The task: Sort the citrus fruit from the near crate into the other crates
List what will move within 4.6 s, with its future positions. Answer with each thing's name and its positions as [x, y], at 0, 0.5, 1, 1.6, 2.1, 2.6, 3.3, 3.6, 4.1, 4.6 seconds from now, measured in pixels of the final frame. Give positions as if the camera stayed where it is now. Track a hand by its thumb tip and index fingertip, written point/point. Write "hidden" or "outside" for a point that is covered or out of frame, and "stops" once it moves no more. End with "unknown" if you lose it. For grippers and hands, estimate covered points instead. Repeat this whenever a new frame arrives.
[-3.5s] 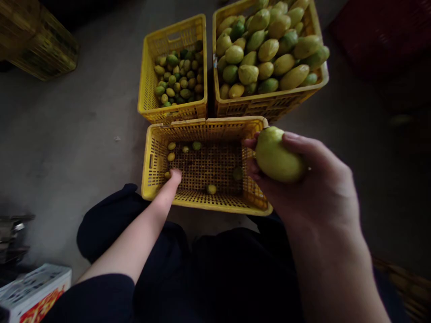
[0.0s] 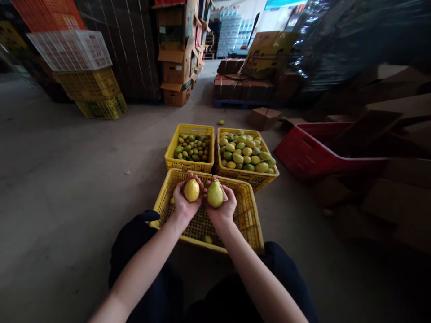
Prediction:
large pear-shaped yellow-green lemon: [215, 194] [214, 194] [210, 192] [212, 197] [213, 191] [214, 185] [241, 194] [245, 200] [248, 195] [242, 154]
right hand: [221, 186]/[216, 179] [219, 186]/[215, 178] [215, 185]/[214, 184] [215, 181]/[211, 184] [219, 185]/[215, 181] [214, 184]/[216, 174] [244, 192]/[239, 180] [249, 198]/[244, 188] [246, 188]/[245, 186] [237, 155]/[239, 151]

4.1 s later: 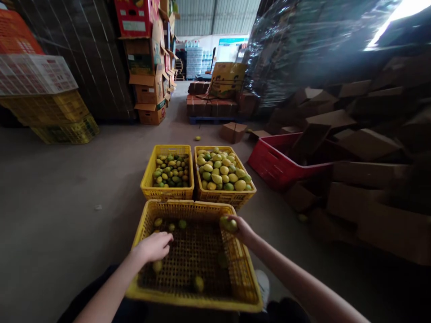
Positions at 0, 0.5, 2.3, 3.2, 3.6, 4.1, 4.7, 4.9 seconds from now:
large pear-shaped yellow-green lemon: [229, 224] [218, 174] stops
large elongated yellow-green lemon: [222, 260] [222, 260] [211, 216] [237, 240] [218, 221] [206, 217] [209, 232] [212, 234]
small pale green lemon: [172, 227] [172, 227] [172, 227] [175, 227] [177, 228] [166, 215] [169, 223] [168, 232]
left hand: [166, 247]/[171, 244] [162, 240]/[169, 234] [152, 243]/[152, 238] unknown
right hand: [227, 216]/[226, 213] [214, 176]/[215, 170] [205, 217]/[193, 214] [239, 216]/[235, 216] [231, 209]/[229, 210] [218, 212]/[212, 216] [210, 224]/[200, 228] [210, 226]/[203, 231]

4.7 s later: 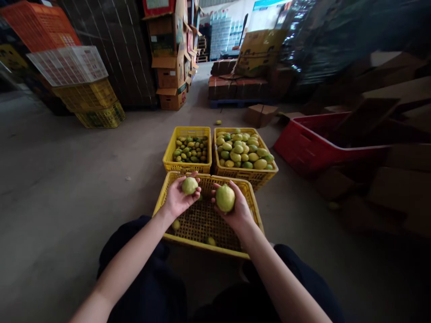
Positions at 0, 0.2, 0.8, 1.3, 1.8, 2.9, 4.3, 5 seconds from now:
large elongated yellow-green lemon: [225, 198] [226, 199] [221, 203] [216, 190] [216, 188] [218, 189] [215, 195] [220, 196]
small pale green lemon: [189, 186] [187, 191] [186, 192] [194, 183] [196, 181] [194, 185] [191, 186] [187, 185]
left hand: [187, 178]/[194, 175] [188, 180]/[190, 181] [190, 178]/[188, 183] [187, 180]/[194, 176] [191, 176]/[196, 176] [188, 179]/[195, 173] [186, 180]/[191, 177] [180, 172]/[190, 176]
right hand: [226, 183]/[217, 184] [226, 184]/[219, 186] [218, 186]/[215, 187] [220, 185]/[215, 183] [216, 182]/[214, 180] [224, 182]/[216, 178] [218, 180]/[209, 182] [222, 180]/[216, 182]

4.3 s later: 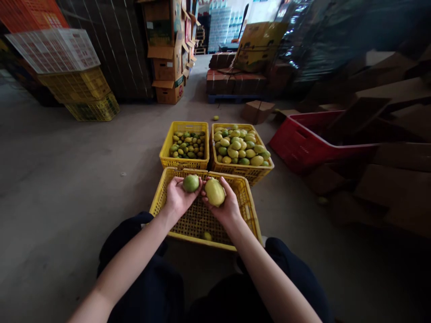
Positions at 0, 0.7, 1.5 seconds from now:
left hand: [185, 176]/[191, 173] [179, 168]/[190, 172] [186, 173]/[195, 174]

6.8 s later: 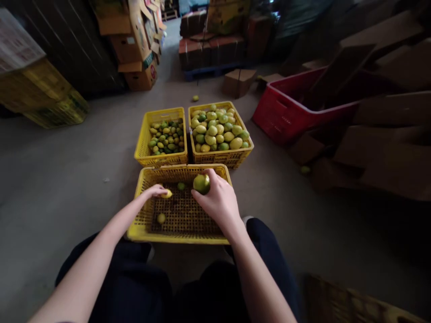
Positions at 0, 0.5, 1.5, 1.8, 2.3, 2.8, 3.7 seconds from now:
large plump yellow-green lemon: [201, 184] [188, 210] [173, 197] [170, 198] [166, 201] [162, 212] [160, 216]
small yellow lemon: [167, 194] [151, 195] [151, 194] [151, 193] [153, 194] [153, 200] [152, 204]
left hand: [170, 194]/[167, 193] [137, 198]/[150, 194] [136, 190]/[145, 196] [136, 190]/[145, 192] [136, 194]/[142, 191] [133, 204]/[139, 201] [132, 208]/[140, 207]
right hand: [196, 189]/[200, 177] [177, 208]/[189, 194] [173, 185]/[169, 190] [171, 187]/[166, 190] [166, 193]/[166, 192] [165, 200]/[160, 200] [166, 207]/[159, 204]

